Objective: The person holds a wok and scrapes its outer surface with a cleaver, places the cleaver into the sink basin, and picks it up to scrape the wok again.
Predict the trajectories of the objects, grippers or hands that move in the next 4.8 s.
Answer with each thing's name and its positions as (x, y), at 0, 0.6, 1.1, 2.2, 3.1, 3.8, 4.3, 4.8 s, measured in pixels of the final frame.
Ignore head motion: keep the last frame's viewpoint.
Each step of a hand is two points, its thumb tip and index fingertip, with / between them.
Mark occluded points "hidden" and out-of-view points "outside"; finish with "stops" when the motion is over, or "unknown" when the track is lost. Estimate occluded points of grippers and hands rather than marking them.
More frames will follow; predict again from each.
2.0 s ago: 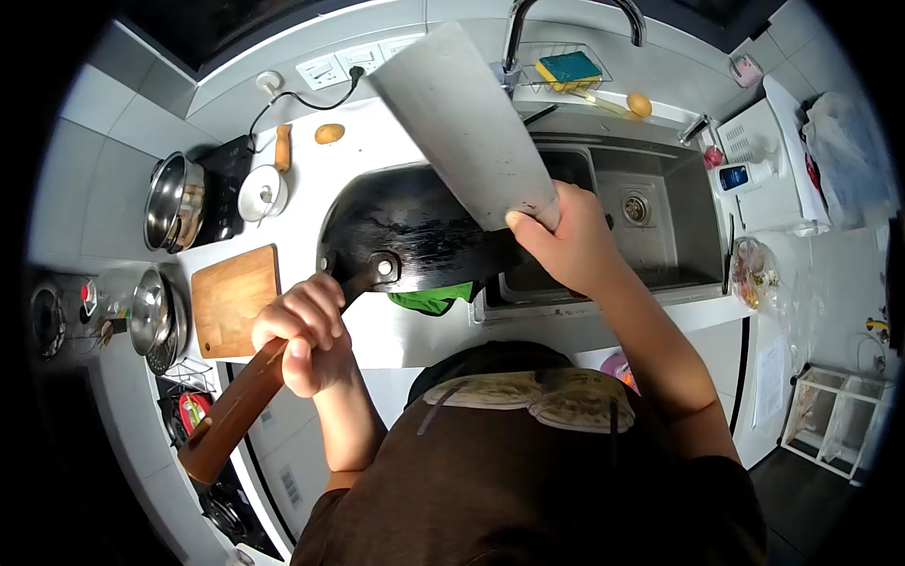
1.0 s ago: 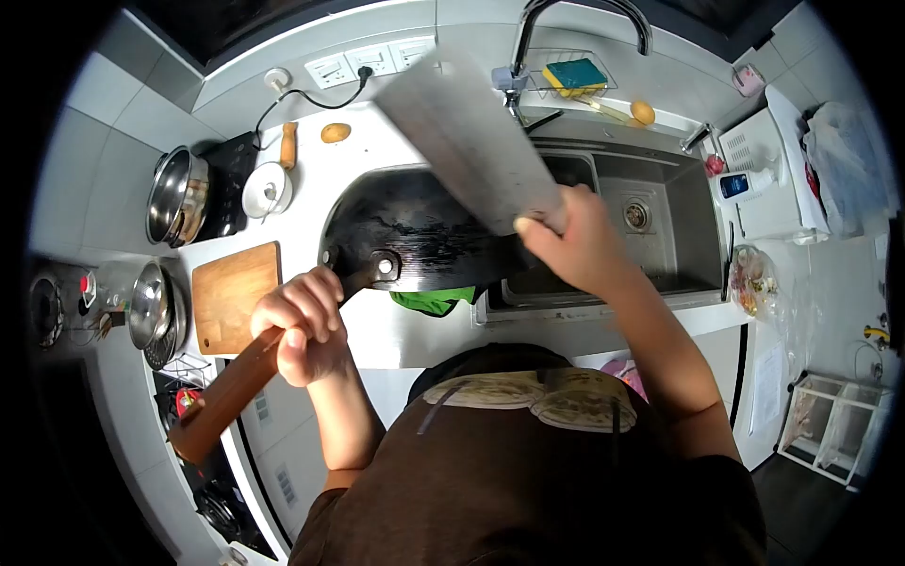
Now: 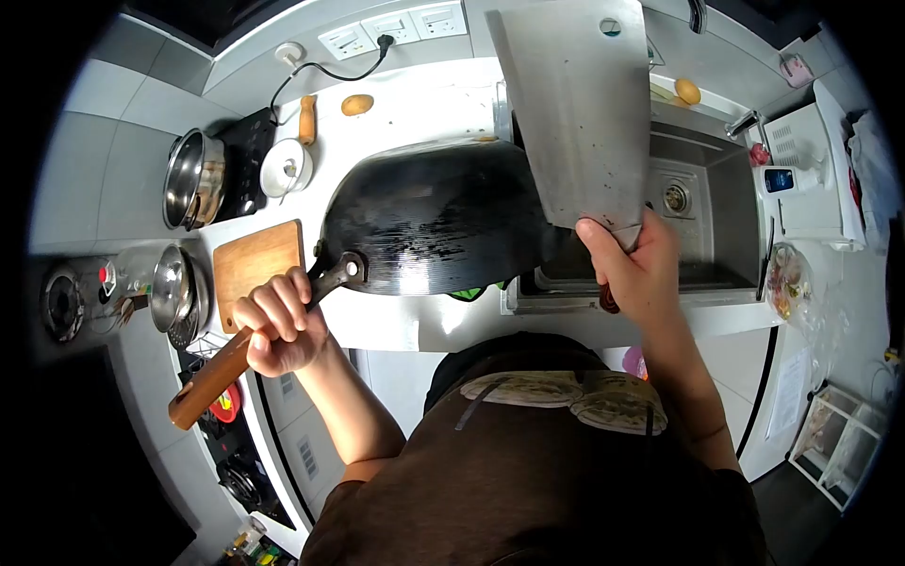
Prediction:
black wok with wooden handle: (431, 219) (419, 226) (409, 233) (400, 230) (413, 229) (402, 233) (399, 238) (391, 236)
steel cleaver: (583, 120) (488, 129) (458, 133) (454, 131) (479, 122) (438, 130) stops
left hand: (255, 337)/(266, 334) (263, 343)/(275, 340) (267, 345)/(278, 343) (262, 337)/(274, 340) (270, 341)/(283, 344) stops
right hand: (586, 226)/(586, 221) (530, 235)/(528, 224) (510, 240)/(508, 219) (502, 243)/(504, 223) (525, 245)/(529, 227) (505, 245)/(514, 235) (498, 252)/(507, 244) (499, 253)/(506, 246)

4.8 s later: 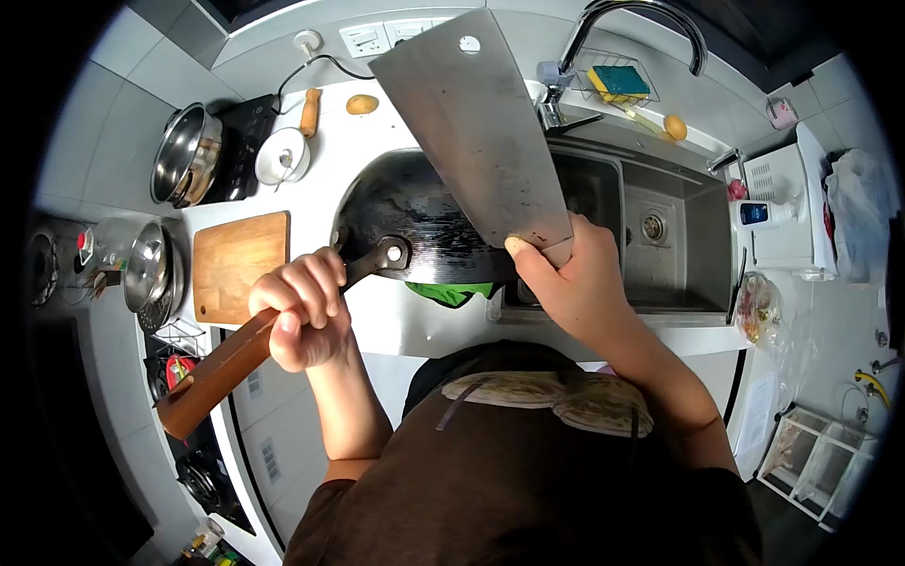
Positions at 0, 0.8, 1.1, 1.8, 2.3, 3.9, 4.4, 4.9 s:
black wok with wooden handle: (420, 219) (429, 229) (447, 218) (447, 216) (443, 219) (435, 226) stops
steel cleaver: (478, 134) (460, 133) (544, 126) (523, 133) (508, 134) (495, 141) stops
left hand: (288, 314)/(295, 319) (306, 321)/(311, 325) (286, 321)/(292, 323) (289, 323)/(296, 323) (295, 326)/(301, 327) (302, 328)/(305, 328) (298, 325)/(301, 327) (306, 327)/(308, 330)
right hand: (517, 248)/(521, 243) (510, 242)/(514, 232) (553, 227)/(554, 230) (534, 235)/(536, 239) (532, 244)/(538, 248) (530, 248)/(535, 245) (527, 236)/(532, 238) (522, 242)/(528, 242)

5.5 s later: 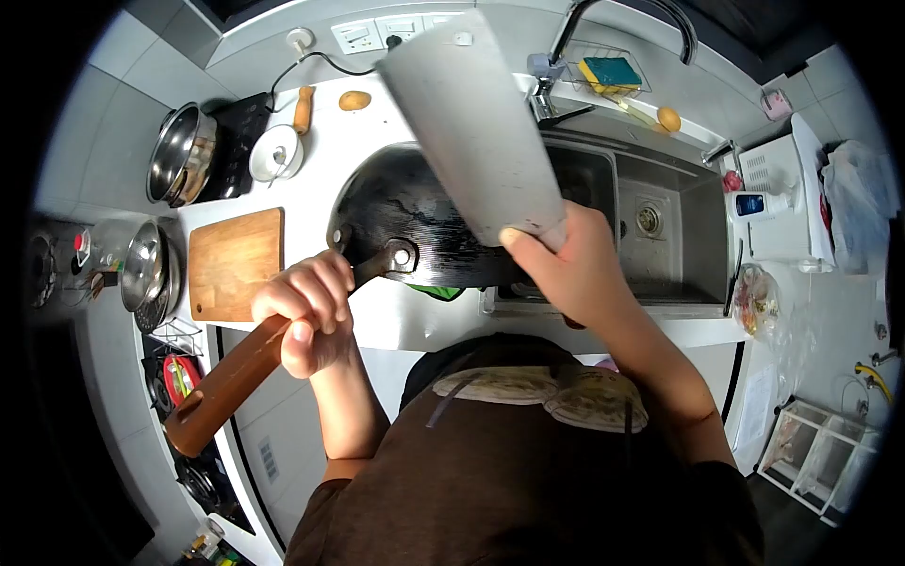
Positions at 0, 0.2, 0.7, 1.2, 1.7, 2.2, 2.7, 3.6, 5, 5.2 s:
black wok with wooden handle: (421, 219) (422, 218) (430, 214) (425, 219) (420, 214) (413, 215) (412, 218) (397, 226) stops
steel cleaver: (475, 130) (462, 128) (498, 127) (473, 128) (464, 119) (471, 124) (446, 124) (439, 137) (438, 130) (433, 130)
left hand: (302, 324)/(305, 325) (302, 319)/(305, 323) (302, 324)/(305, 324) (308, 323)/(312, 326) (308, 318)/(312, 322) (306, 320)/(311, 324) (306, 321)/(311, 325) (287, 324)/(289, 323) stops
right hand: (514, 233)/(519, 227) (509, 230)/(515, 228) (523, 229)/(529, 228) (516, 233)/(521, 225) (506, 231)/(508, 223) (503, 230)/(508, 224) (502, 229)/(508, 222) (486, 232)/(489, 233) (486, 235)/(487, 230) (484, 230)/(484, 223)

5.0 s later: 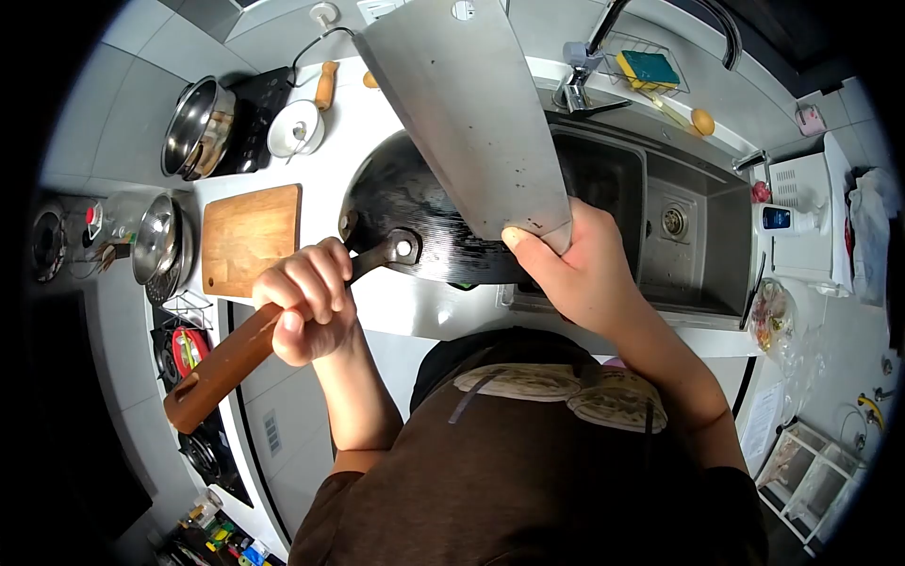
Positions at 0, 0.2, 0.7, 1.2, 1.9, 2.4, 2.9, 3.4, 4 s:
black wok with wooden handle: (424, 215) (424, 212) (431, 214) (430, 214) (451, 196) (430, 200) (415, 202) (398, 209) (397, 210)
steel cleaver: (471, 116) (465, 115) (469, 114) (472, 114) (588, 90) (484, 104) (466, 110) (433, 115) (413, 120)
left hand: (291, 318)/(299, 316) (294, 318)/(301, 315) (300, 316)/(306, 317) (300, 317)/(306, 317) (281, 304)/(291, 307) (282, 302)/(291, 305) (279, 298)/(290, 305) (288, 302)/(298, 306) (290, 297)/(299, 301)
right hand: (516, 234)/(516, 228) (514, 229)/(514, 220) (521, 232)/(523, 225) (522, 231)/(522, 219) (595, 205)/(595, 203) (524, 221)/(527, 213) (510, 235)/(515, 211) (493, 237)/(504, 226) (497, 234)/(513, 233)

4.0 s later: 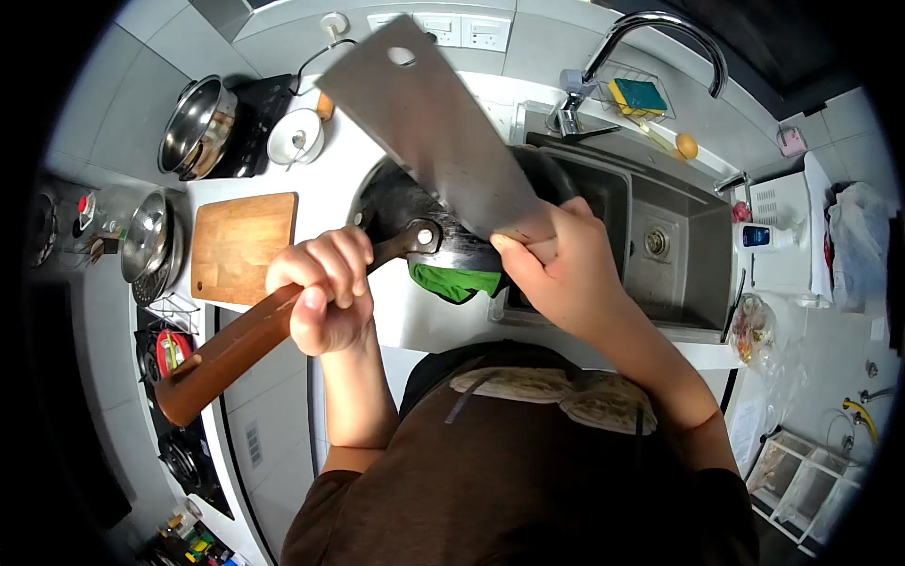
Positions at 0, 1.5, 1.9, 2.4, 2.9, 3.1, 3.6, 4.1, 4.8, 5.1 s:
black wok with wooden handle: (421, 215) (470, 197) (462, 199) (461, 200) (461, 201) (462, 202) (456, 204) stops
steel cleaver: (436, 134) (603, 130) (545, 125) (537, 127) (534, 129) (536, 129) (518, 125) (512, 124) (530, 128) (521, 121)
right hand: (507, 243)/(521, 243) (600, 226)/(602, 227) (556, 225)/(554, 222) (546, 228)/(548, 228) (545, 233)/(545, 232) (547, 235)/(547, 232) (550, 238)/(552, 231) (549, 237)/(552, 234) (548, 241)/(549, 234) (543, 235)/(545, 230)

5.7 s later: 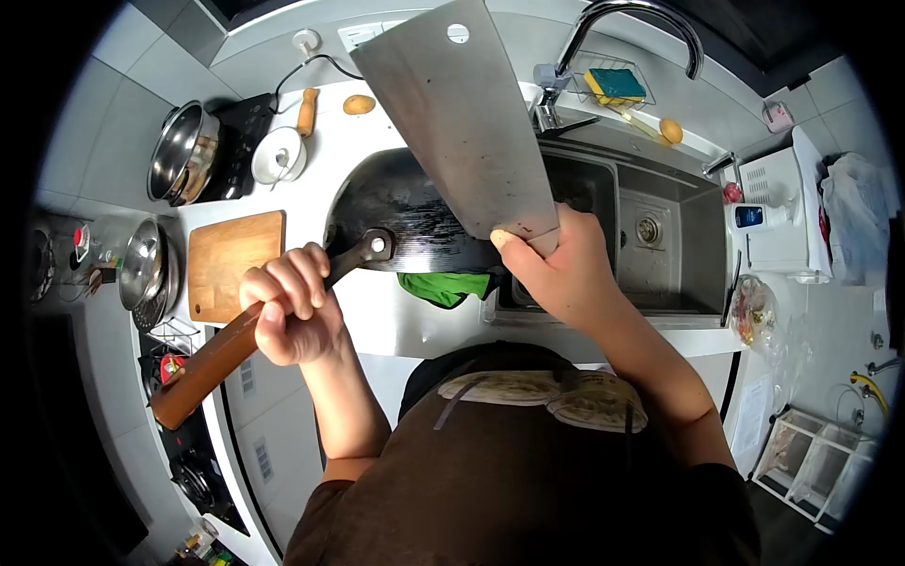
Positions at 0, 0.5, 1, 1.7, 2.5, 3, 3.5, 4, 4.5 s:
black wok with wooden handle: (413, 212) (450, 198) (490, 210) (510, 203) (484, 210) (479, 210) stops
steel cleaver: (464, 123) (605, 172) (589, 293) (614, 282) (605, 285) (603, 290) (601, 279) stops
left hand: (272, 303)/(281, 311) (270, 296)/(279, 304) (289, 296)/(297, 301) (318, 273)/(317, 280) (303, 296)/(304, 297) unknown
right hand: (510, 238)/(514, 228) (631, 253)/(635, 237) (647, 334)/(642, 284) (670, 313)/(663, 277) (679, 309)/(659, 269) (678, 313)/(657, 270) (675, 304)/(656, 260) stops

